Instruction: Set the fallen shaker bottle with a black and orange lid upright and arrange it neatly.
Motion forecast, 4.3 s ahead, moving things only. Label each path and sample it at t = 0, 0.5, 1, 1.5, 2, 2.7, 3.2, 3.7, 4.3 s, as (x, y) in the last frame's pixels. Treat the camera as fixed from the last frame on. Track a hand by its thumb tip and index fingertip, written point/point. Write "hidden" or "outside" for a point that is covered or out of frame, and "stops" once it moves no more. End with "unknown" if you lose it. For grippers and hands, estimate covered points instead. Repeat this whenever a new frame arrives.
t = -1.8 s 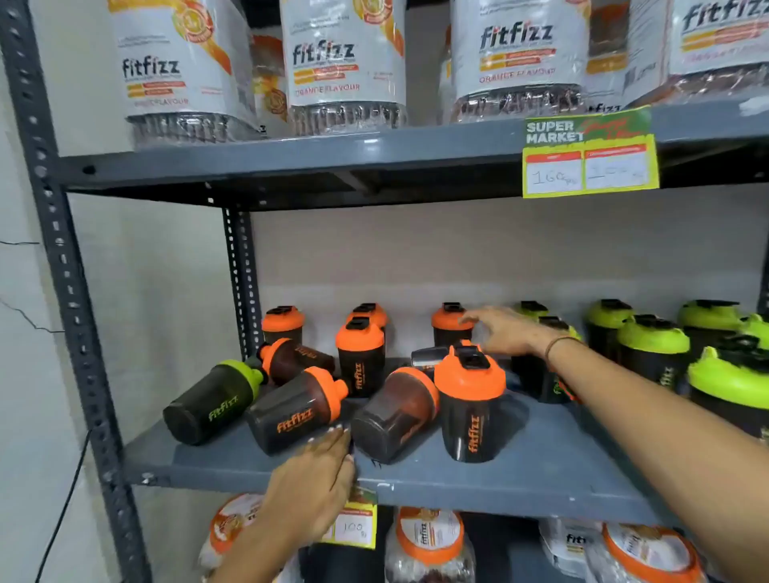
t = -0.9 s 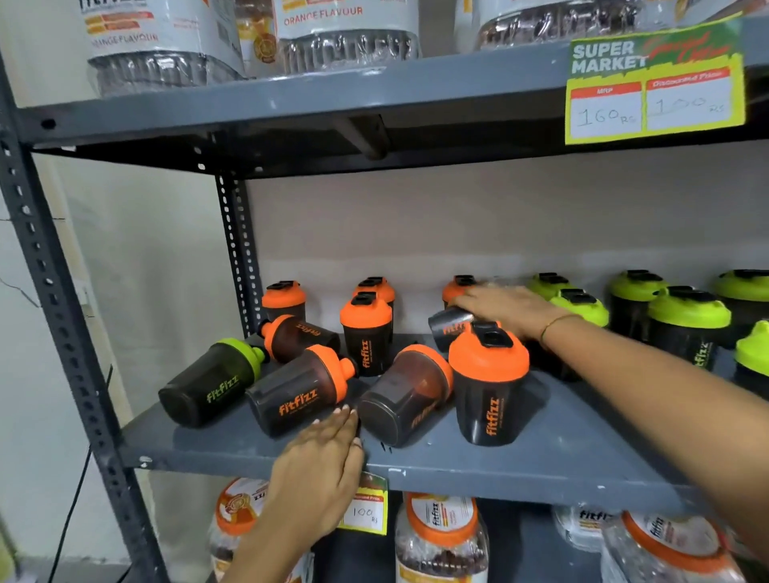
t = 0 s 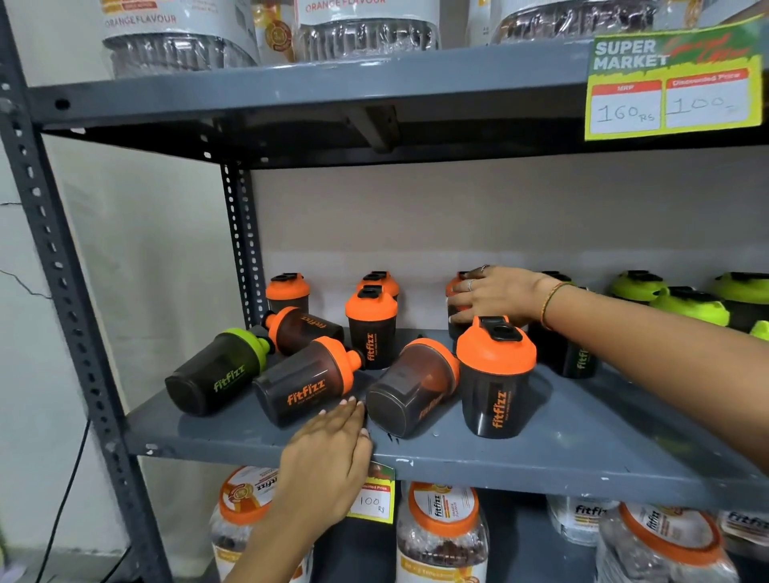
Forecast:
black shaker bottle with orange lid: (487, 308) (475, 314) (464, 320) stops
black shaker bottle with orange lid and raised loop: (413, 386) (413, 386) (402, 401) (388, 391) (404, 363) (397, 362) stops
black shaker bottle with orange lid: (304, 331) (304, 331) (304, 331) (304, 331) (304, 331) (304, 331) (296, 332) (295, 328) (280, 322)
left hand: (365, 431)/(362, 404) (351, 442)/(351, 414) (265, 477)/(273, 438) (236, 440)/(243, 410) (236, 444)/(242, 412) (235, 446)/(244, 409) (208, 443)/(228, 402) stops
right hand: (485, 311)/(455, 314) (442, 323)/(421, 292) (432, 411)/(379, 368) (404, 413)/(360, 375) (381, 392)/(369, 377) (289, 346)/(286, 318) (258, 326)/(281, 291) (252, 334)/(278, 303) (250, 309)/(302, 289)

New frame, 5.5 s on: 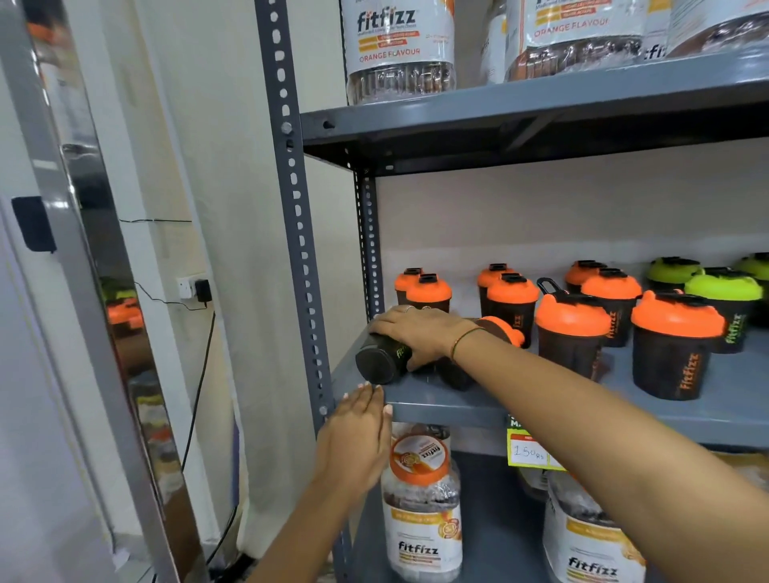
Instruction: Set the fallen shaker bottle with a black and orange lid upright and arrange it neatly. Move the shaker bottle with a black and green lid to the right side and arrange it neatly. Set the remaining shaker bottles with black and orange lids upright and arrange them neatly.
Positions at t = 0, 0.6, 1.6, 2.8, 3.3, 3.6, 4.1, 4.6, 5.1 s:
black shaker bottle with green lid: (387, 353) (393, 338) (409, 345) (427, 299) (684, 205) outside outside stops
left hand: (387, 406)/(379, 382) (387, 403)/(379, 382) (383, 405)/(377, 383) (407, 393)/(403, 396) (442, 376)/(436, 382) (445, 370)/(442, 370) (447, 370)/(447, 360) (450, 371)/(447, 369) (410, 379)/(399, 366)
right hand: (412, 369)/(370, 330) (407, 332)/(377, 321) (378, 324)/(384, 283) (403, 298)/(451, 244) (634, 219)/(727, 172) (767, 270)/outside (736, 340)/outside outside (509, 358)/(463, 319)

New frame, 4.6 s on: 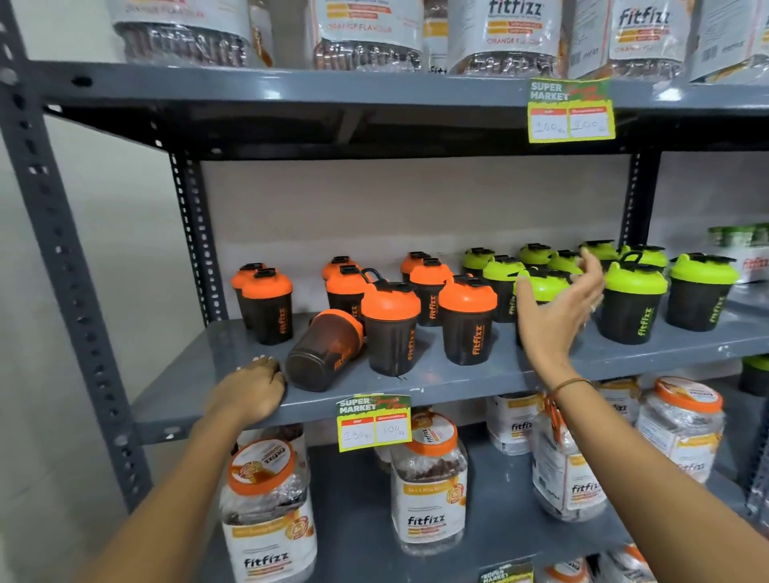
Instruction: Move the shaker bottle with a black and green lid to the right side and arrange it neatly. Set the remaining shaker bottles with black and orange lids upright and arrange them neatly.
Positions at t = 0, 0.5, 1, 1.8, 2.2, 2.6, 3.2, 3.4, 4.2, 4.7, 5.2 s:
black shaker bottle with orange lid: (268, 305) (268, 305) (268, 305) (268, 305) (268, 305) (258, 284) (239, 305) (245, 299) stops
black shaker bottle with orange lid: (324, 350) (318, 356) (294, 344) (265, 352) (269, 339) (269, 339) (269, 339) (269, 339) (266, 338) (233, 344) (229, 342)
left hand: (281, 369)/(282, 366) (235, 384)/(227, 371) (232, 385)/(228, 365) (229, 385)/(228, 366) (231, 370)/(223, 354) (228, 369)/(222, 351) (229, 368)/(222, 350) (228, 368)/(222, 350) (210, 391)/(199, 376) (209, 400)/(195, 380) (320, 400)/(301, 372)
right hand: (522, 278)/(580, 254) (335, 347)/(289, 314) (296, 349)/(260, 335) (252, 342)/(196, 328) (259, 256)/(261, 234) (246, 298)/(268, 277) (222, 307)/(246, 278) (217, 284)/(245, 254) (248, 374)/(270, 331) (221, 379)/(239, 336) (343, 329)/(358, 293)

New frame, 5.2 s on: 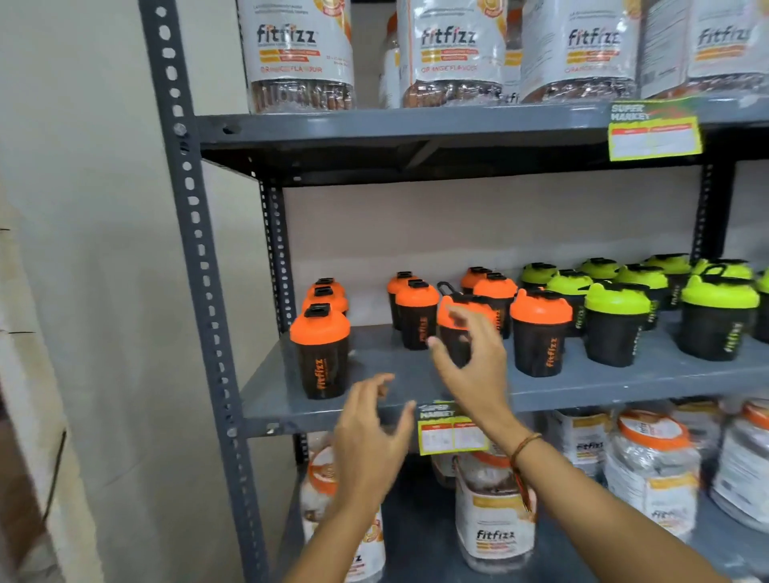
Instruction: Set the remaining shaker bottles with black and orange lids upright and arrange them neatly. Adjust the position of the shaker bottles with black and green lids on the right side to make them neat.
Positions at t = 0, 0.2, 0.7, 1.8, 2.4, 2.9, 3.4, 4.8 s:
black shaker bottle with orange lid: (495, 301) (495, 301) (495, 301) (495, 301) (495, 301) (494, 300) (494, 302) (524, 299)
black shaker bottle with orange lid and raised loop: (463, 327) (463, 327) (463, 333) (438, 342) stops
black shaker bottle with orange lid: (417, 314) (417, 314) (417, 314) (417, 314) (417, 314) (421, 296) (422, 295) (460, 306)
black shaker bottle with green lid and raised loop: (716, 315) (716, 315) (716, 315) (716, 315) (716, 315) (716, 315) (716, 315) (701, 321)
left hand: (412, 403)/(393, 376) (490, 384)/(431, 337) (490, 360)/(440, 339) (461, 372)/(420, 345) (409, 265)/(394, 264) (441, 307)/(418, 297) (438, 309)/(405, 292) (665, 341)/(617, 328)
right hand: (432, 337)/(445, 304) (524, 322)/(587, 285) (525, 365)/(542, 320) (526, 366)/(539, 325) (539, 243)/(538, 231) (489, 299)/(499, 274) (501, 299)/(496, 269) (714, 339)/(713, 309)

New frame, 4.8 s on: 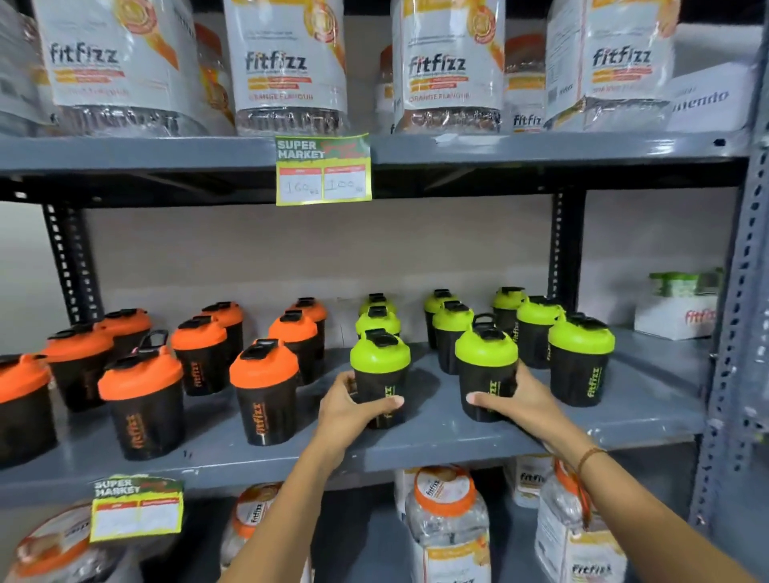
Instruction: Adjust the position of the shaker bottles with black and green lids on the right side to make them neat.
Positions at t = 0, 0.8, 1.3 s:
left hand: (403, 402)/(372, 383) (399, 390)/(352, 359) (522, 409)/(470, 377)
right hand: (468, 398)/(489, 360) (488, 392)/(517, 352) (559, 388)/(605, 356)

